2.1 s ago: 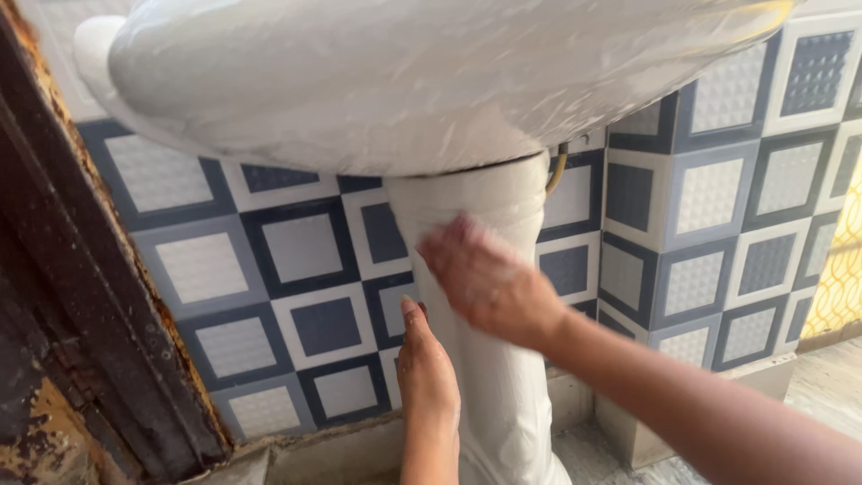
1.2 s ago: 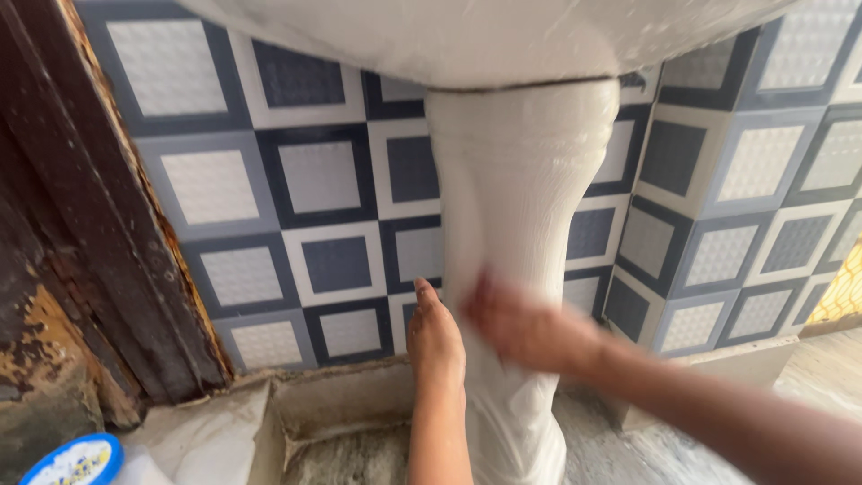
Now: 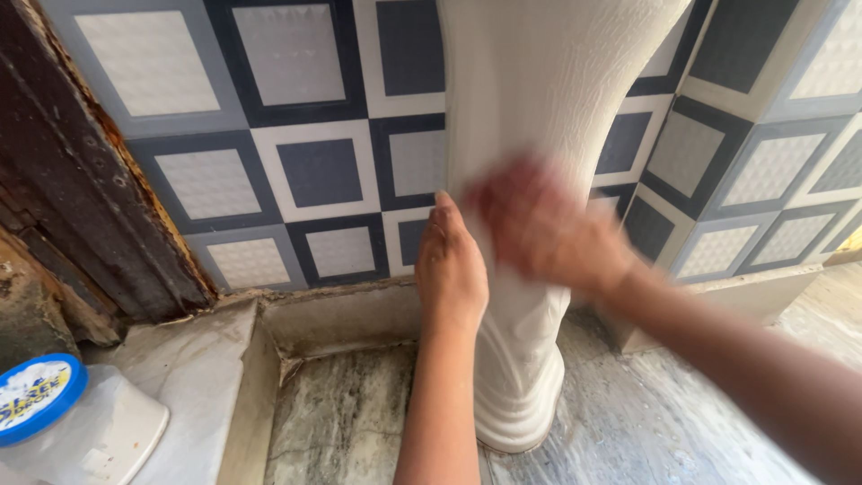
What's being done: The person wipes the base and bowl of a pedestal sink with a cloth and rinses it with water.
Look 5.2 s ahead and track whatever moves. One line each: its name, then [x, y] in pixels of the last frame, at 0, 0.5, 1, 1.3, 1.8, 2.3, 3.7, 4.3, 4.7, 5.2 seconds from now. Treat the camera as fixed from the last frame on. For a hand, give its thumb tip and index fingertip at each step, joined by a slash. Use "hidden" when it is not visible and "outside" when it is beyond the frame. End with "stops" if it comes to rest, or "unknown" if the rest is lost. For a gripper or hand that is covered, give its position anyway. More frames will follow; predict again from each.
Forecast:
red scrubbing cloth: [512, 195] [563, 257] [534, 340] [551, 141] [542, 215] hidden hidden hidden hidden hidden
left hand: [443, 195]/[440, 192] [521, 187]/[485, 174] [543, 215]/[471, 169] [553, 203]/[527, 131] [550, 236]/[553, 180] [562, 274]/[553, 239] [604, 44]/outside [657, 43]/outside [667, 37]/outside [605, 6]/outside
right hand: [509, 250]/[480, 205] [526, 288]/[519, 252] [541, 336]/[538, 320] [553, 168]/[565, 133] [537, 237]/[543, 204] [534, 274]/[507, 274] [514, 41]/[500, 16] outside [548, 33]/[520, 8] [513, 172]/[484, 172]

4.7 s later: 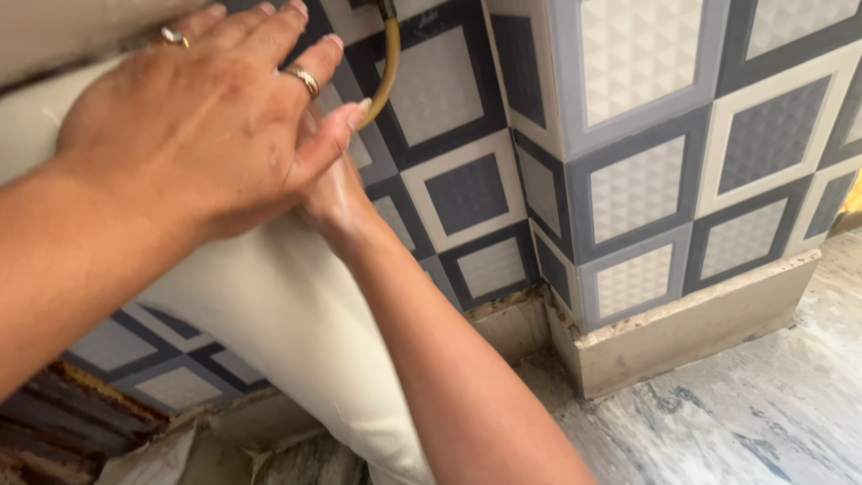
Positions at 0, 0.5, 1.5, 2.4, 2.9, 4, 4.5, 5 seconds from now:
red scrubbing cloth: hidden hidden hidden [382, 290] [410, 307] hidden hidden [459, 400]
left hand: [345, 113]/[318, 37] [251, 105]/[286, 40] [294, 167]/[264, 157] [377, 276]/[343, 259] [412, 307]/[383, 282] [421, 341]/[399, 304] [426, 352]/[403, 311] [423, 356]/[395, 325]
right hand: [263, 127]/[264, 91] [371, 240]/[355, 239] [366, 260]/[354, 276] [396, 295]/[378, 293] [420, 317]/[396, 310] [446, 359]/[428, 338] [447, 369]/[437, 358] [463, 409]/[453, 384]

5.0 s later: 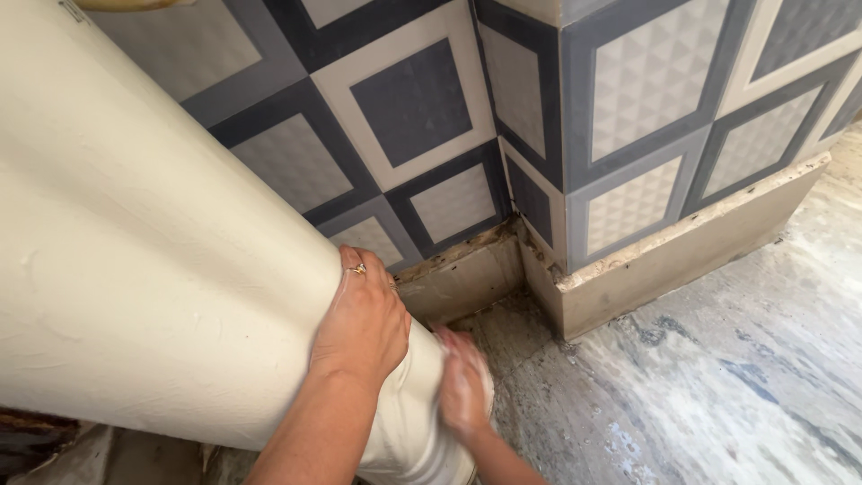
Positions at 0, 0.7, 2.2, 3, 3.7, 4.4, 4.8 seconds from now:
red scrubbing cloth: [447, 342] [424, 321] [428, 338] [133, 193] [47, 77] [110, 342] outside
left hand: [399, 306]/[360, 273] [399, 307]/[360, 278] [319, 302]/[316, 211] [100, 376]/outside unknown
right hand: [453, 351]/[439, 326] [434, 323]/[422, 307] [426, 349]/[431, 304] [77, 329]/[66, 180] [68, 192]/outside [157, 427]/outside outside

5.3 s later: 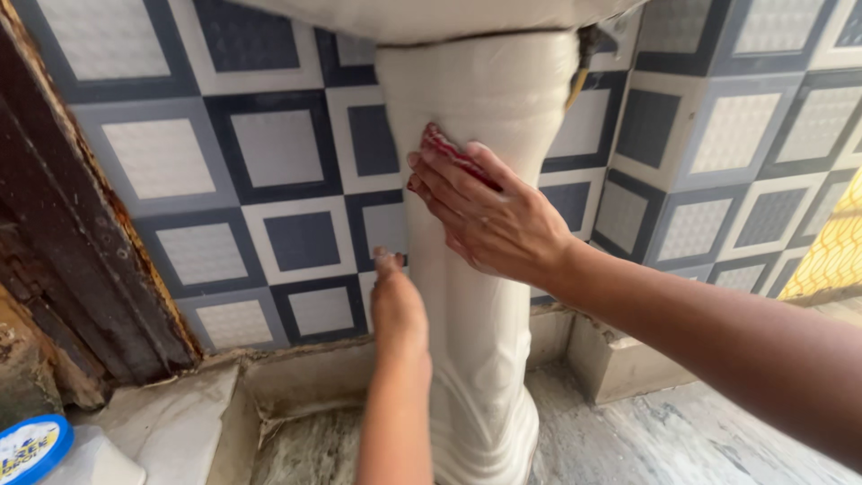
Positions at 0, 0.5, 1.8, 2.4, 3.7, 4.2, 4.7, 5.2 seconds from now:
red scrubbing cloth: [448, 158] [442, 169] [494, 350] hidden [499, 371] [495, 407] [496, 425] [496, 435]
left hand: [380, 251]/[399, 256] [372, 257]/[380, 253] [407, 233]/[418, 228] [468, 216]/[436, 215] [495, 327]/[505, 278] [511, 354]/[512, 310] [515, 391]/[522, 348] [499, 413]/[497, 379]
right hand: [449, 245]/[416, 198] [449, 255]/[413, 214] [490, 389]/[470, 365] [476, 384]/[459, 339] [495, 365]/[503, 354] [498, 394]/[499, 390] [455, 420]/[479, 399] [457, 440]/[492, 419]

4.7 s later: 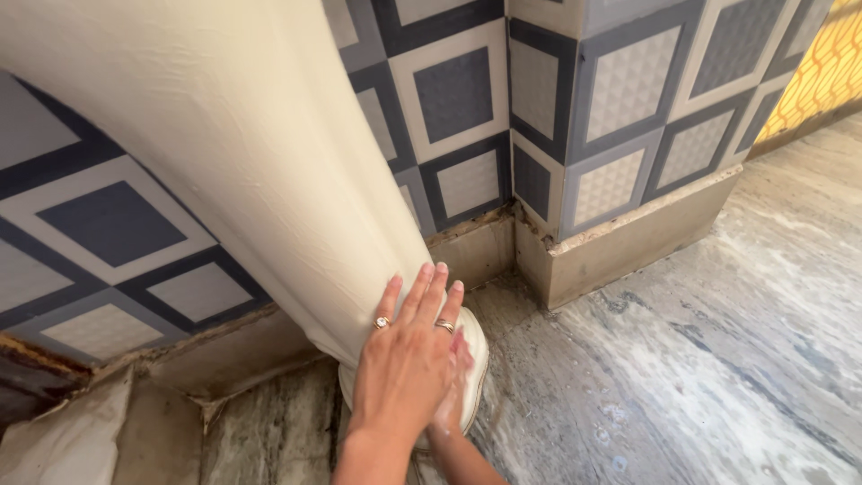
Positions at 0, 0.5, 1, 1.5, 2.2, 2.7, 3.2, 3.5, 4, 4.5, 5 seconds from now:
red scrubbing cloth: [461, 348] [467, 350] [450, 310] [422, 242] [333, 209] [291, 154] [250, 104] [363, 289] [365, 284] [366, 279] [363, 306]
left hand: [452, 341]/[454, 283] [443, 361]/[437, 318] [436, 343]/[431, 290] [398, 290]/[400, 232] [174, 207]/[141, 167] [144, 202]/[221, 197] [4, 172]/[154, 150] [50, 165]/[187, 172] [98, 151]/[195, 166] outside/[76, 141] outside/[168, 179]
right hand: [413, 354]/[437, 323] [425, 366]/[461, 334] [464, 315]/[455, 304] [371, 290]/[417, 233] [282, 286]/[331, 189] [258, 251]/[264, 153] [270, 233]/[216, 182] [386, 359]/[332, 363] [390, 378]/[344, 370] [386, 355]/[350, 342] [363, 323]/[347, 305]

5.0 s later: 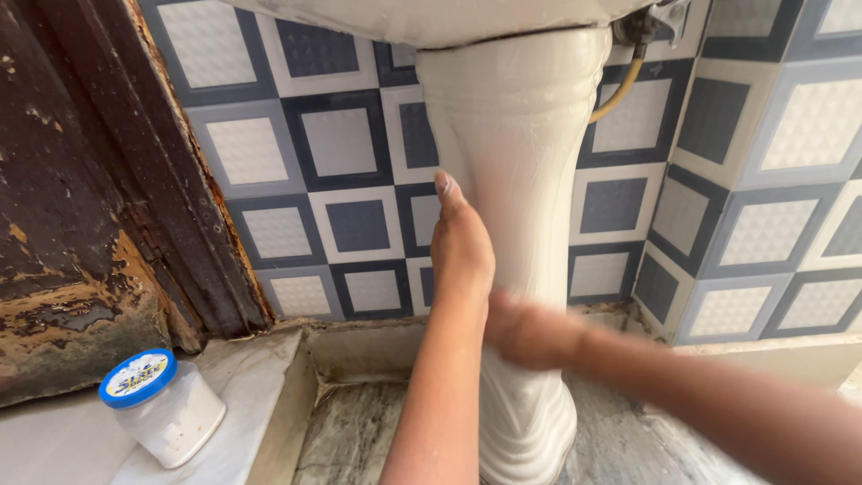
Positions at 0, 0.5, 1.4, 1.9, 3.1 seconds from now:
red scrubbing cloth: [501, 313] [523, 293] [505, 230] [506, 223] [499, 101]
left hand: [438, 170]/[464, 191] [445, 204]/[458, 221] [446, 236]/[457, 257] [450, 199]/[454, 211] [456, 150]/[461, 143]
right hand: [498, 325]/[489, 309] [541, 320]/[486, 309] [496, 278]/[478, 245] [505, 276]/[481, 237] [512, 133]/[492, 91]

